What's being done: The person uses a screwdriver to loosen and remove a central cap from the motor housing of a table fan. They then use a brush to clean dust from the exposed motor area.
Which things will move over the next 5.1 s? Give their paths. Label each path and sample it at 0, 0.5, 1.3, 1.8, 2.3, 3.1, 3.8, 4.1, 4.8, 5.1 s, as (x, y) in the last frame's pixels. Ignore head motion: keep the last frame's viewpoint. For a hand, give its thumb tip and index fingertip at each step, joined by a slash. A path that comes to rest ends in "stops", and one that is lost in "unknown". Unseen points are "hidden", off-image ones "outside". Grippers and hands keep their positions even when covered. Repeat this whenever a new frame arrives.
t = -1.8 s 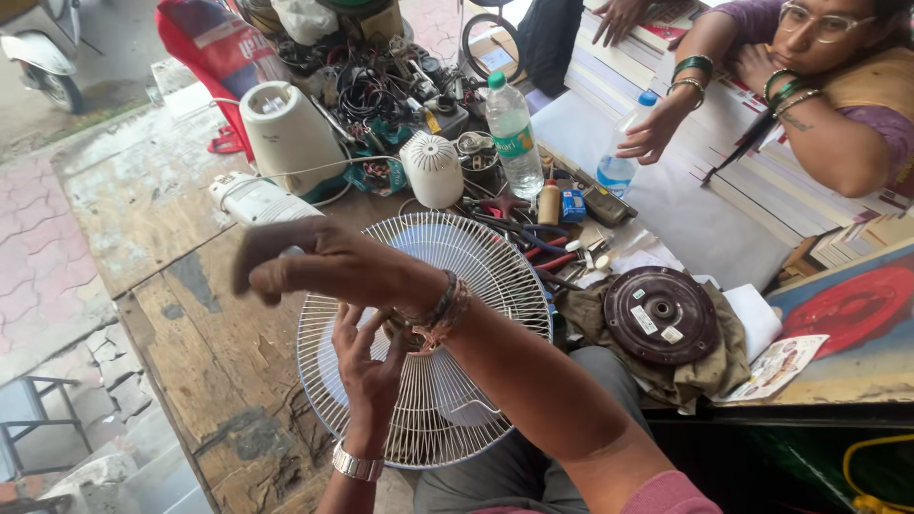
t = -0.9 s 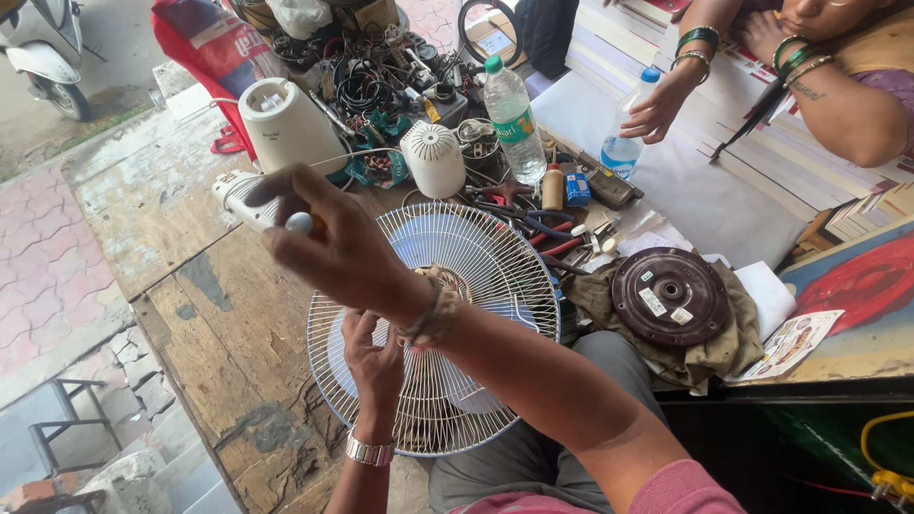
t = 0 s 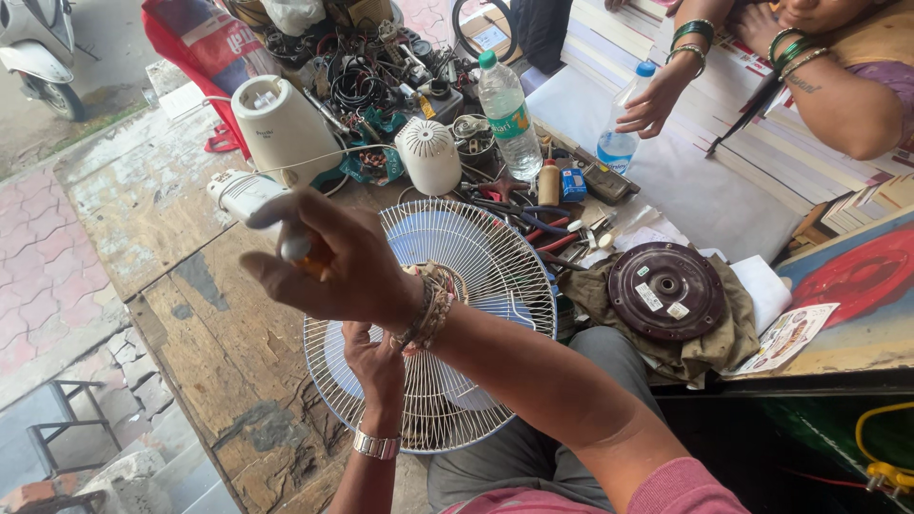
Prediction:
orange-handled screwdriver: (303, 256) (317, 290) (509, 306) (505, 310) (463, 273) (499, 252) (423, 255) (408, 259) (332, 296) (305, 278)
left hand: (402, 310)/(388, 296) (398, 309)/(401, 311) (400, 308)/(394, 299) (399, 305)/(394, 301) (398, 305)/(397, 299) (310, 336)/(307, 337) (400, 316)/(389, 309) (411, 312)/(408, 307) (406, 319)/(389, 303) (401, 326)/(388, 312)
right hand: (252, 259)/(258, 219) (247, 294)/(262, 277) (470, 302)/(475, 289) (485, 333)/(484, 285) (443, 301)/(460, 231) (471, 270)/(517, 184) (404, 279)/(458, 198) (392, 284)/(432, 204) (285, 296)/(304, 282) (261, 292)/(292, 308)

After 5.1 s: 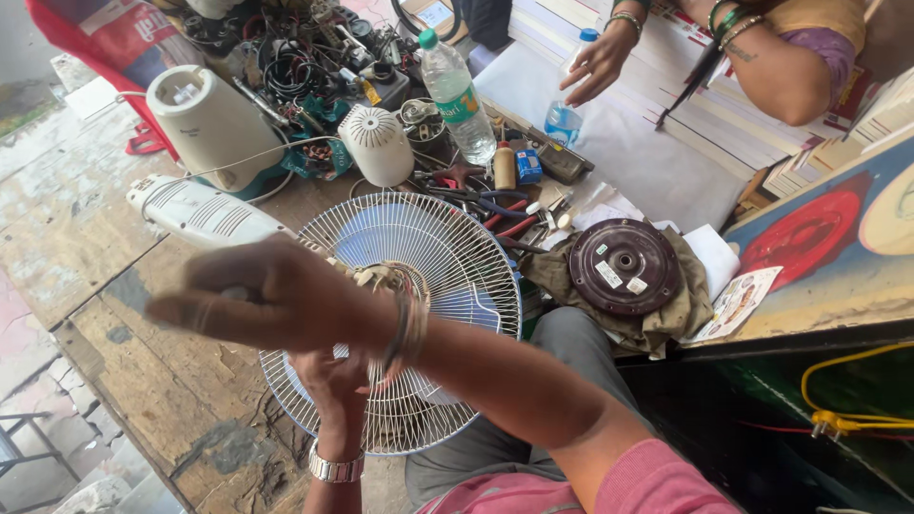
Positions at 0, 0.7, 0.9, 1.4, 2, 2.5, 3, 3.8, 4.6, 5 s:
orange-handled screwdriver: (240, 298) (230, 282) (228, 302) (227, 269) (263, 285) (289, 294) (427, 334) (503, 348) (496, 338) (484, 340)
left hand: (364, 329)/(349, 316) (369, 328)/(344, 314) (369, 332)/(338, 310) (373, 325)/(343, 306) (373, 316)/(341, 295) (380, 314)/(346, 297) (373, 314)/(357, 309) (367, 315)/(364, 315) (244, 407)/(241, 403) (192, 391)/(184, 388)
right hand: (187, 321)/(229, 333) (174, 303)/(178, 273) (158, 310)/(172, 297) (177, 284)/(180, 263) (190, 294)/(208, 265) (220, 291)/(240, 283) (365, 318)/(372, 312) (466, 334)/(471, 339) (543, 301)/(546, 298) (536, 304)/(539, 303)

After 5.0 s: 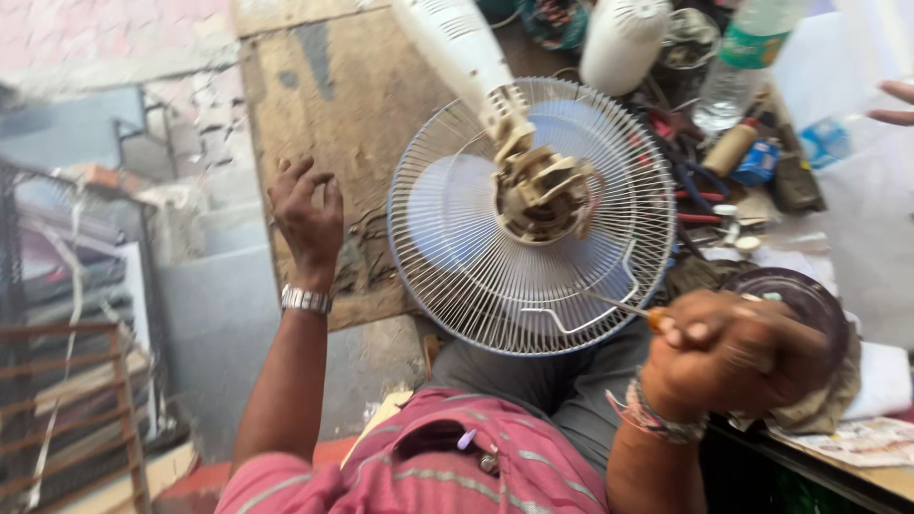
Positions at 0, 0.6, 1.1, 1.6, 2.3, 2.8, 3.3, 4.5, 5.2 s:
orange-handled screwdriver: (656, 317) (639, 277) (841, 274) (860, 281) (809, 277) (743, 252) (738, 267) (559, 218) (639, 271)
white table fan with blue blades: (540, 197) (540, 197) (540, 197) (542, 201) (531, 221) (530, 224) (525, 237) (521, 242) (509, 245)
left hand: (336, 174)/(331, 168) (535, 217)/(509, 144) (500, 244)/(475, 192) (562, 200)/(531, 142) (521, 222)/(525, 164) (542, 226)/(528, 172) (525, 260)/(521, 201) (505, 267)/(477, 206) (410, 255)/(370, 231)
right hand: (761, 326)/(745, 324) (598, 270)/(636, 234) (894, 293)/outside (903, 300)/outside (812, 286)/outside (735, 265)/outside (726, 278)/outside (538, 236)/(544, 186) (620, 273)/(639, 272)

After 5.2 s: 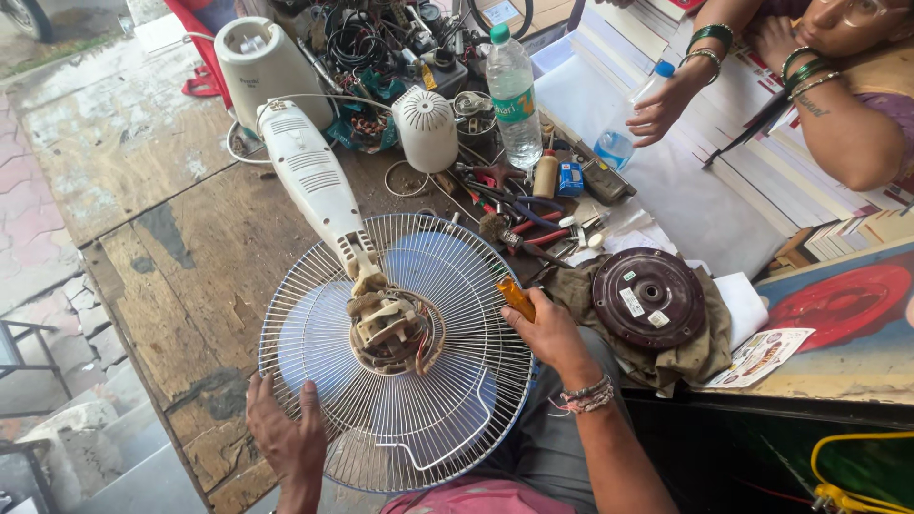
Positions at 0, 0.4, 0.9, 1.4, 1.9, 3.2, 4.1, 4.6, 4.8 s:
orange-handled screwdriver: (518, 301) (506, 308) (494, 355) (503, 322) (444, 281) (375, 235) (357, 251) (331, 206) (322, 190)
white table fan with blue blades: (394, 331) (392, 321) (376, 302) (372, 300) (365, 311) stops
left hand: (312, 379)/(267, 373) (297, 356)/(253, 344) (281, 279)/(244, 261) (325, 299)/(300, 275) (330, 298)/(317, 284) (329, 301)/(319, 288) (327, 307)/(320, 291) stops
right hand: (503, 310)/(521, 302) (492, 321)/(506, 311) (484, 370)/(492, 352) (501, 337)/(508, 312) (442, 294)/(496, 212) (347, 269)/(363, 187) (307, 195)/(314, 213) (275, 202)/(281, 192) (289, 183)/(280, 189)

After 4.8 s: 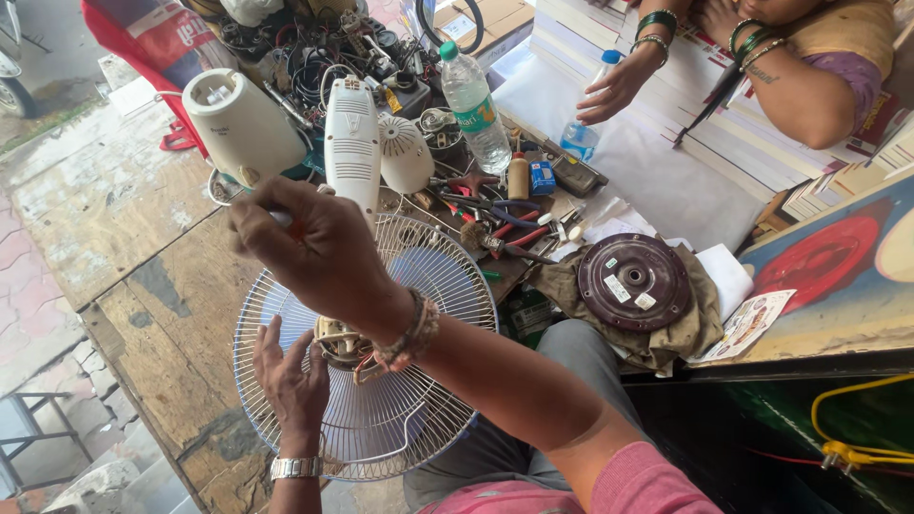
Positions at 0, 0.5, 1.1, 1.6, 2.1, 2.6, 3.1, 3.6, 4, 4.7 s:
orange-handled screwdriver: (288, 224) (270, 240) (286, 255) (281, 250) (285, 209) (266, 219) (256, 248) (313, 265) (394, 281) (379, 296)
right hand: (255, 223)/(250, 229) (214, 267)/(234, 269) (226, 257)/(245, 250) (220, 241)/(229, 236) (245, 214)/(247, 220) (207, 227)/(230, 239) (194, 282)/(199, 276) (239, 271)/(249, 249) (377, 297)/(373, 286) (371, 314)/(362, 306)

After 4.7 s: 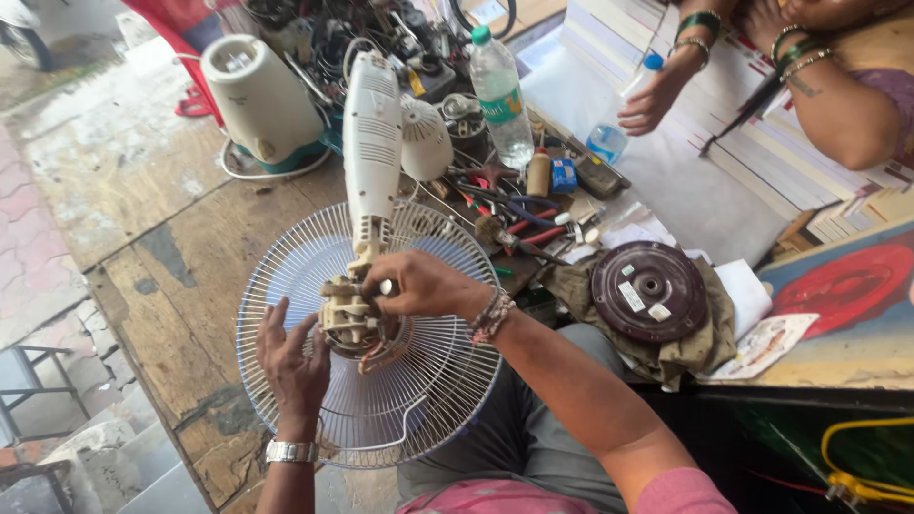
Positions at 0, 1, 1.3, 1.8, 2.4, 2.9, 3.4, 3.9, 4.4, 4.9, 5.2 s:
orange-handled screwdriver: (386, 287) (376, 288) (377, 288) (454, 276) (452, 267) (389, 240) (371, 242) (374, 233) (390, 231) (361, 276) (352, 266)
right hand: (376, 306)/(368, 296) (371, 310)/(363, 297) (370, 309)/(361, 297) (419, 276)/(429, 242) (429, 304)/(434, 293) (364, 291)/(364, 275) (357, 295)/(354, 280) (355, 296)/(338, 271) (359, 290)/(344, 252) (384, 311)/(379, 297) (378, 313)/(364, 296)

